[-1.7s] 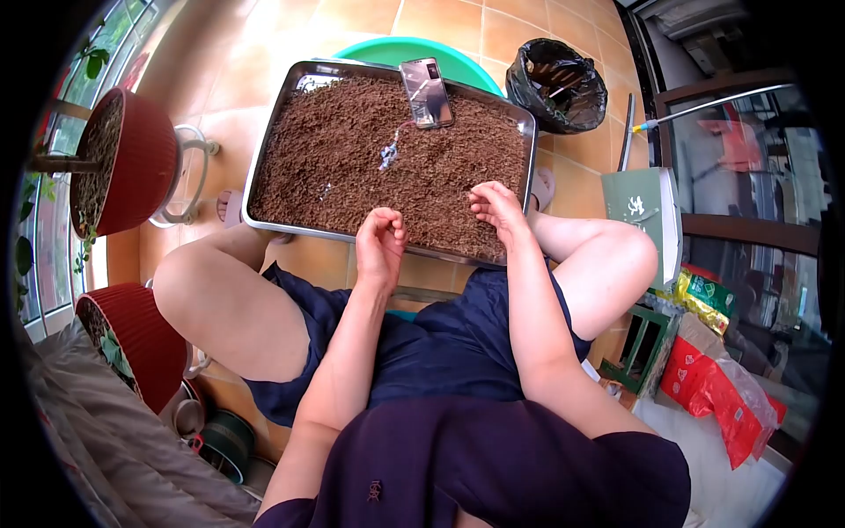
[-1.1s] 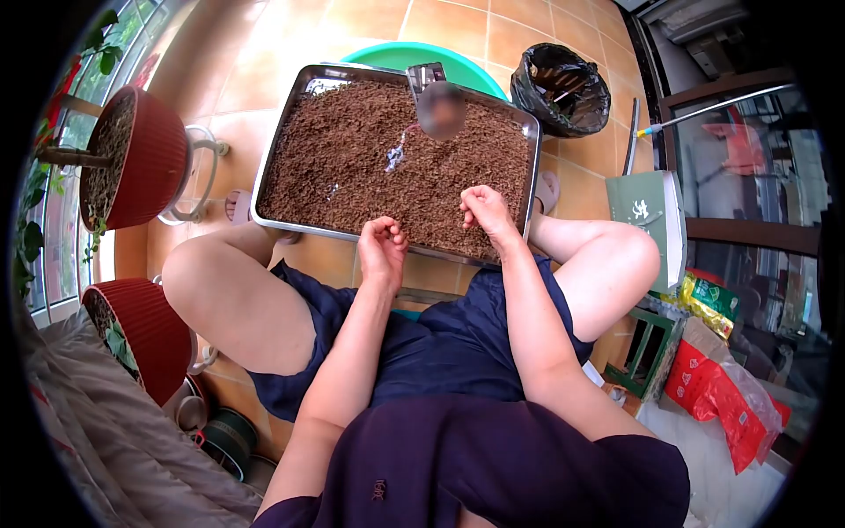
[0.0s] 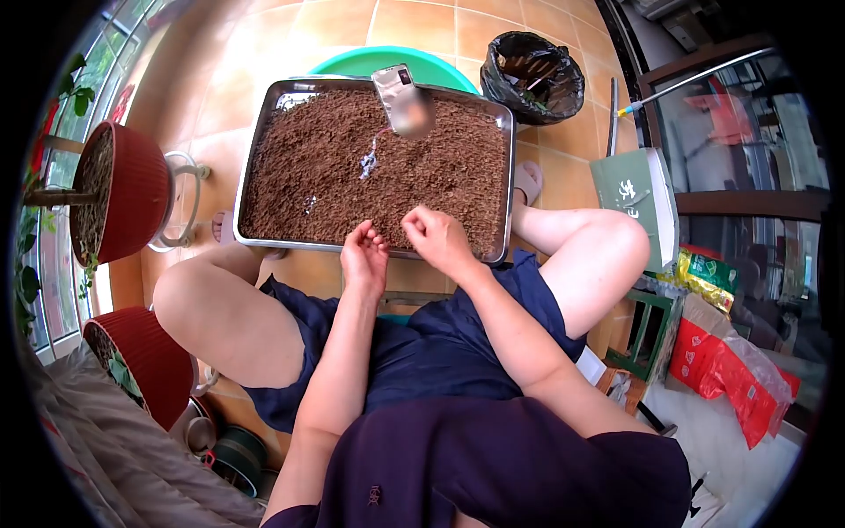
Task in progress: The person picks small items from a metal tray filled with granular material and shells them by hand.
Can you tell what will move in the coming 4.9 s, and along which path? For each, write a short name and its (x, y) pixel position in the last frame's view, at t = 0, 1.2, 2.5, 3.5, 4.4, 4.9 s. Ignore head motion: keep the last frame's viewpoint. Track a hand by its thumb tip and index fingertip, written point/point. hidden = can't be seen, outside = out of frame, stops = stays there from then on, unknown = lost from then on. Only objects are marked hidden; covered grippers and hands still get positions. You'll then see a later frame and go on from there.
left hand: (359, 226)/(369, 221) (357, 231)/(368, 220) (357, 233)/(369, 227) (366, 225)/(376, 223) (384, 220)/(390, 221) (336, 223)/(350, 220)
right hand: (410, 225)/(412, 225) (427, 201)/(430, 199) (425, 197)/(429, 198) (400, 203)/(401, 205) (401, 229)/(404, 223) (382, 187)/(379, 183)

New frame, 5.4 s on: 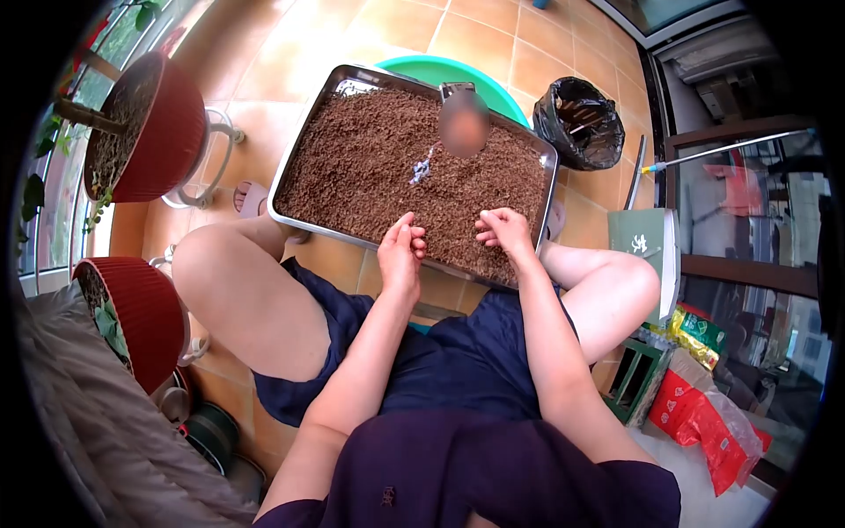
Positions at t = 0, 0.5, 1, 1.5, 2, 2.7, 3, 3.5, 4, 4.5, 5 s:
small pale kernel: hidden (482, 213) (450, 230) hidden hidden hidden hidden hidden hidden hidden hidden
left hand: (405, 224)/(411, 212) (430, 231)/(438, 228) (446, 230)/(446, 244) (413, 223)/(418, 231) (428, 224)/(429, 234) (426, 238)/(425, 252) (421, 226)/(417, 245) (447, 232)/(446, 242) (411, 233)/(423, 235) (397, 233)/(404, 240) (405, 235)/(413, 240)
right hand: (484, 212)/(483, 219) (492, 215)/(483, 215) (459, 232)/(450, 230) (494, 220)/(497, 222) (432, 224)/(430, 227) (439, 219)/(439, 195) (466, 227)/(461, 225) (455, 233)/(449, 233) (437, 240)/(443, 240) (445, 207)/(448, 205) (476, 207)/(475, 211)

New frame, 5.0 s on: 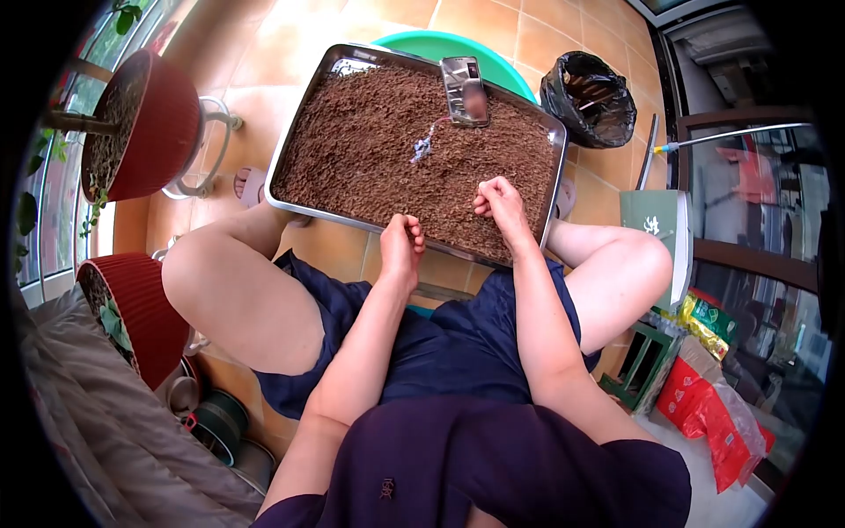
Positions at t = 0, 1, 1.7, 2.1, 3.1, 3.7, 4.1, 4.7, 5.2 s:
right hand: (480, 186)/(479, 190) (456, 197)/(460, 196) (484, 188)/(483, 188) (503, 186)/(507, 186) (465, 180)/(471, 181) (477, 185)/(479, 189) (490, 208)/(497, 193) (525, 179)/(529, 167) (480, 219)/(463, 212)

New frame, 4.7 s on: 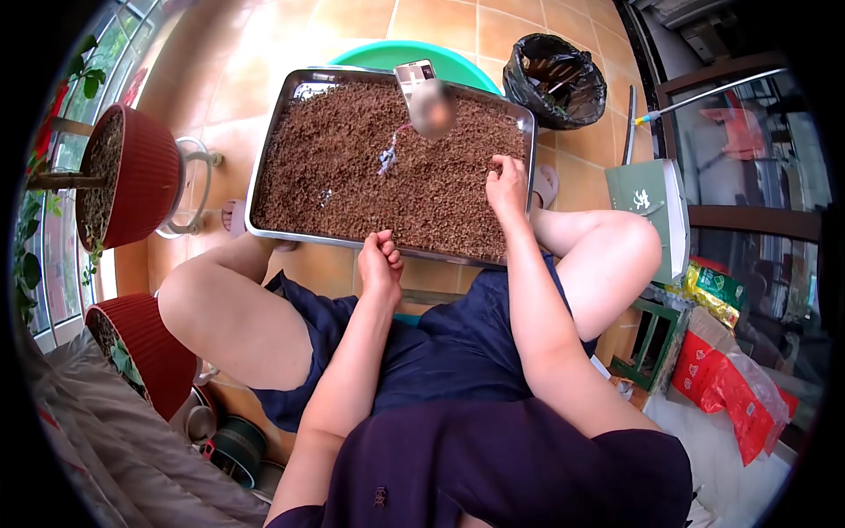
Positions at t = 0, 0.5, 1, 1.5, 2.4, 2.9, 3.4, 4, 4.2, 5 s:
small pale kernel: hidden hidden hidden hidden hidden hidden hidden (440, 200) (415, 219) (410, 220)
left hand: (378, 233)/(387, 233) (380, 232)/(383, 217) (372, 233)/(378, 223) (362, 234)/(369, 227) (362, 236)/(369, 228) (371, 232)/(379, 225) (372, 234)/(380, 226) (403, 222)/(410, 219) (415, 218)/(418, 227) (404, 215)/(409, 222)
right hand: (494, 172)/(497, 160) (451, 220)/(434, 216) (469, 197)/(468, 197) (412, 229)/(415, 229) (408, 214)/(392, 199) (496, 185)/(495, 179) (440, 211)/(445, 211) (442, 201)/(440, 202) (420, 217)/(421, 218) (421, 228)/(422, 223)

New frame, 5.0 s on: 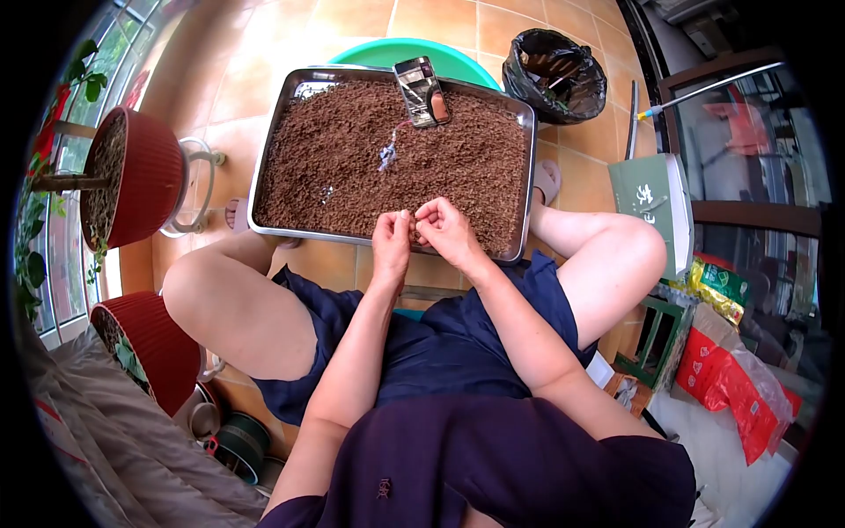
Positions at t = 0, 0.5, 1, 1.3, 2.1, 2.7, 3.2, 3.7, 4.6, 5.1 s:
small pale kernel: (409, 215) (383, 206) hidden hidden hidden hidden hidden hidden hidden hidden
small pale kernel: hidden hidden hidden hidden hidden (455, 193) (418, 220) (413, 223) (407, 210) (398, 204)
left hand: (404, 210)/(409, 217) (378, 205)/(383, 205) (367, 218)/(370, 209) (366, 220)/(373, 213) (362, 222)/(372, 220) (376, 221)/(387, 220) (416, 220)/(417, 226) (413, 217)/(412, 225) (407, 208)/(412, 211) (395, 205)/(400, 200)
right hand: (421, 223)/(422, 218) (449, 211)/(449, 194) (441, 226)/(433, 223) (481, 187)/(478, 178) (451, 192)/(454, 188) (457, 194)/(456, 194) (424, 222)/(423, 217) (422, 228)/(423, 222) (471, 169)/(475, 170) (464, 198)/(466, 200)

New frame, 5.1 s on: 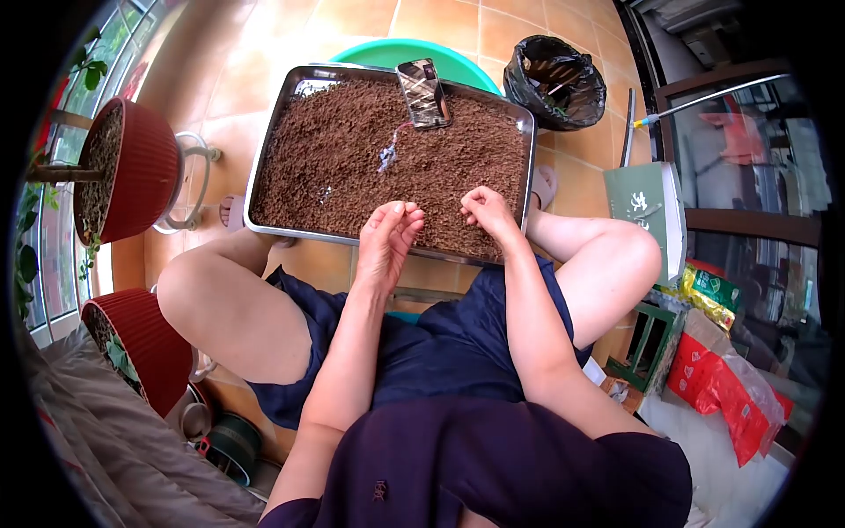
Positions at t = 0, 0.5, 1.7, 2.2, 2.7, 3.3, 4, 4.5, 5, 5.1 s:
left hand: (398, 207)/(402, 202) (370, 212)/(380, 211) (378, 220)/(391, 223) unknown
right hand: (464, 201)/(465, 203) (458, 203)/(463, 199) (411, 215)/(416, 218) (488, 183)/(487, 155) (493, 184)/(492, 170) (446, 213)/(448, 209) (434, 213)/(433, 214) (424, 220)/(427, 218) (433, 204)/(425, 206) (427, 207)/(422, 210)

